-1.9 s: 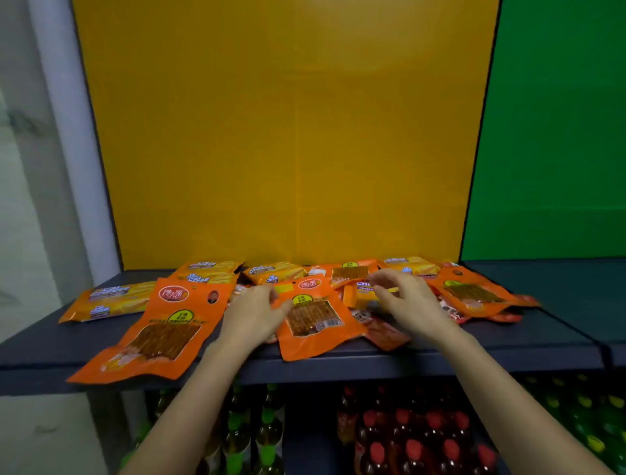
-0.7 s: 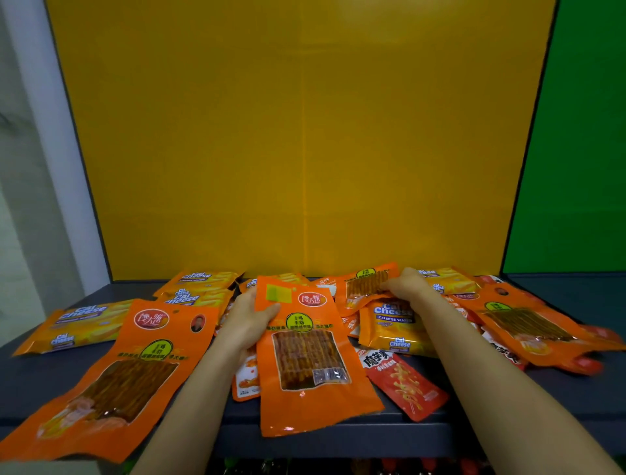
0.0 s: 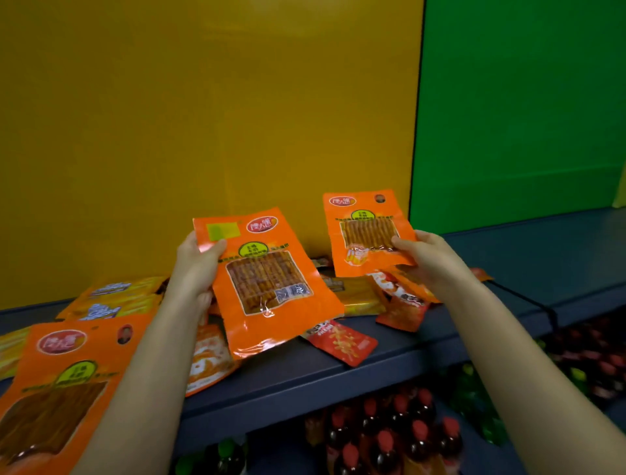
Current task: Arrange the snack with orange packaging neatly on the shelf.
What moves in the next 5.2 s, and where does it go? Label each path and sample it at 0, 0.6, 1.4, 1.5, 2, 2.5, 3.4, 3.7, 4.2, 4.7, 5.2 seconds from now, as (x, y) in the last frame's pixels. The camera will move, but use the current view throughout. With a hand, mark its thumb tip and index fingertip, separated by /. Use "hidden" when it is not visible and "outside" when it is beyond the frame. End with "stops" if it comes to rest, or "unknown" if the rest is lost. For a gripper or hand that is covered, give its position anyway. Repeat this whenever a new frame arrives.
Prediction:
orange snack pouch with yellow sticker: (266, 279) (470, 285) (539, 259) (530, 250) (479, 248) (452, 254) (472, 240) stops
orange snack pouch: (368, 233) (625, 263) outside outside (571, 239) (550, 257) (535, 264) stops
orange snack pouch: (421, 284) (421, 284) (421, 284) (421, 284) (421, 284) (421, 284) (421, 284) (421, 284) (427, 276) (435, 267) (397, 274)
left hand: (226, 240)/(228, 228) (442, 238)/(432, 226) (517, 221)/(514, 218) (508, 217)/(510, 214) (459, 225)/(467, 225) (451, 231)/(432, 224) (483, 263)/(474, 263) (447, 278)/(442, 280) (381, 277)/(376, 280) (341, 293)/(331, 292) unknown
right hand: (389, 238)/(385, 236) outside outside outside (594, 236)/(584, 236) (580, 252)/(571, 244) (573, 229)/(554, 226) (519, 242)/(504, 243) (433, 265)/(442, 258) (434, 261)/(444, 262) unknown

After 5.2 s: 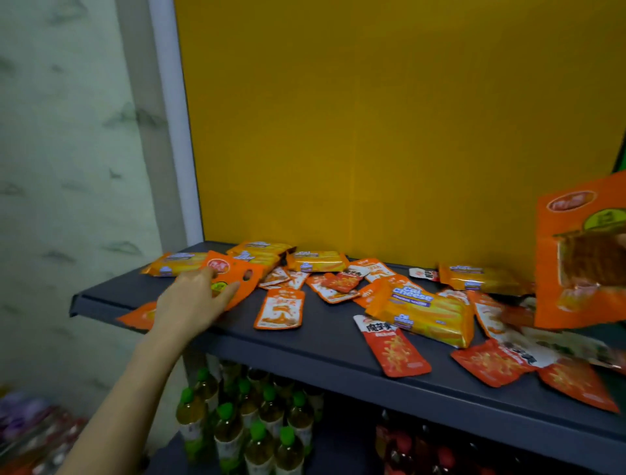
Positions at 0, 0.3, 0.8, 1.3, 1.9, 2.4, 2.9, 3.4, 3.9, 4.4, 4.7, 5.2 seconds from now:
orange snack pouch: (495, 312) (442, 302) (352, 286) (423, 315) hidden hidden hidden outside outside outside outside outside
orange snack pouch: (201, 292) (190, 293) (164, 297) (178, 247) outside outside outside outside outside outside outside outside

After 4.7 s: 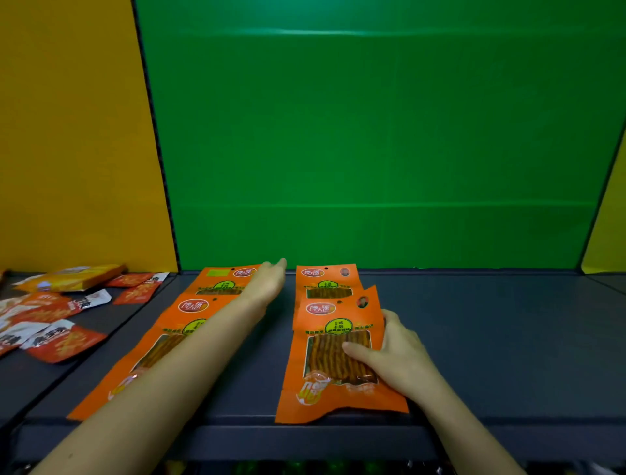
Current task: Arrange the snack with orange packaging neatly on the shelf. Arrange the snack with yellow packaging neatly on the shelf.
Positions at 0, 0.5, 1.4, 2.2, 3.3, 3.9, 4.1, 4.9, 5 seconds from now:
left hand: (284, 257)/(278, 266) (211, 306)/(206, 310) unknown
right hand: (340, 338)/(363, 314) (365, 308)/(360, 290) outside outside outside outside outside outside outside

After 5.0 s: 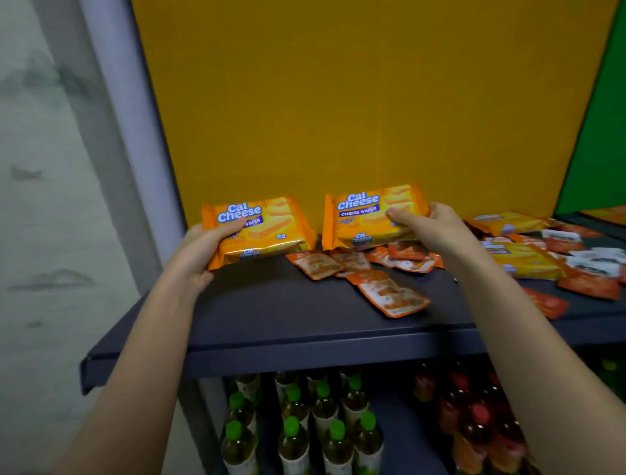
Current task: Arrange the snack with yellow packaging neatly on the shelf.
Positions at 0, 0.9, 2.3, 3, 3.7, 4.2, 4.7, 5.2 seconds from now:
yellow Cal Cheese wafer pack: (258, 230) outside outside outside outside outside outside outside
yellow Cal Cheese wafer pack: (375, 216) outside outside outside outside outside outside outside
left hand: (246, 218)/(243, 217) outside outside outside outside outside outside outside
right hand: (386, 208)/(394, 214) outside outside outside outside outside outside outside

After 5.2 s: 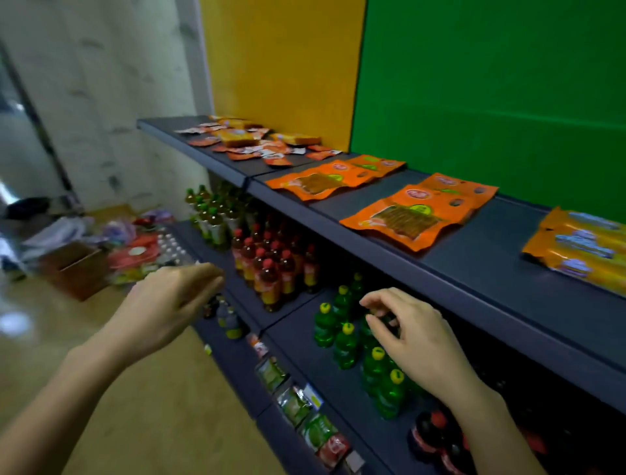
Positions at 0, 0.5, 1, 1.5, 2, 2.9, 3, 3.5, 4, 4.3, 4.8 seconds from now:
yellow Cal Cheese wafer pack: hidden hidden (238, 124) (238, 124) (238, 124) (238, 124) (238, 124) (240, 125) (243, 118) (236, 112) (204, 83)
yellow Cal Cheese wafer pack: (235, 137) (235, 137) (235, 137) (235, 137) (235, 137) (234, 137) (232, 136) (237, 139) (240, 138) (239, 137) (206, 109)
left hand: (228, 276)/(226, 285) (67, 366)/(63, 365) outside (55, 242)/(54, 239) (115, 144)/(119, 148) (213, 112)/(210, 123) (219, 110)/(210, 122) (229, 117)/(233, 120) (229, 114)/(237, 113) (227, 105)/(228, 105) (195, 74)/(191, 75)
right hand: (366, 312)/(357, 303) (229, 308)/(228, 299) (158, 268)/(159, 260) (151, 207)/(150, 204) (174, 131)/(175, 129) (221, 126)/(250, 133) (215, 122)/(250, 133) (224, 128)/(251, 135) (227, 128)/(257, 131) (231, 126)/(249, 132) (203, 106)/(206, 110)

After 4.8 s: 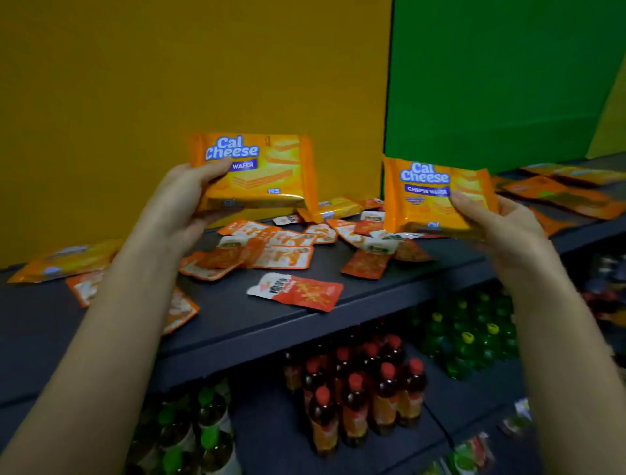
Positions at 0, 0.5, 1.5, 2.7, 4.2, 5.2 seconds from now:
yellow Cal Cheese wafer pack: (254, 172) (515, 327) outside outside outside outside
yellow Cal Cheese wafer pack: (439, 199) outside outside outside (617, 157) outside
left hand: (234, 158)/(234, 162) (510, 312)/(506, 304) outside outside outside outside
right hand: (450, 194)/(450, 199) outside outside outside (617, 159)/(605, 157) outside

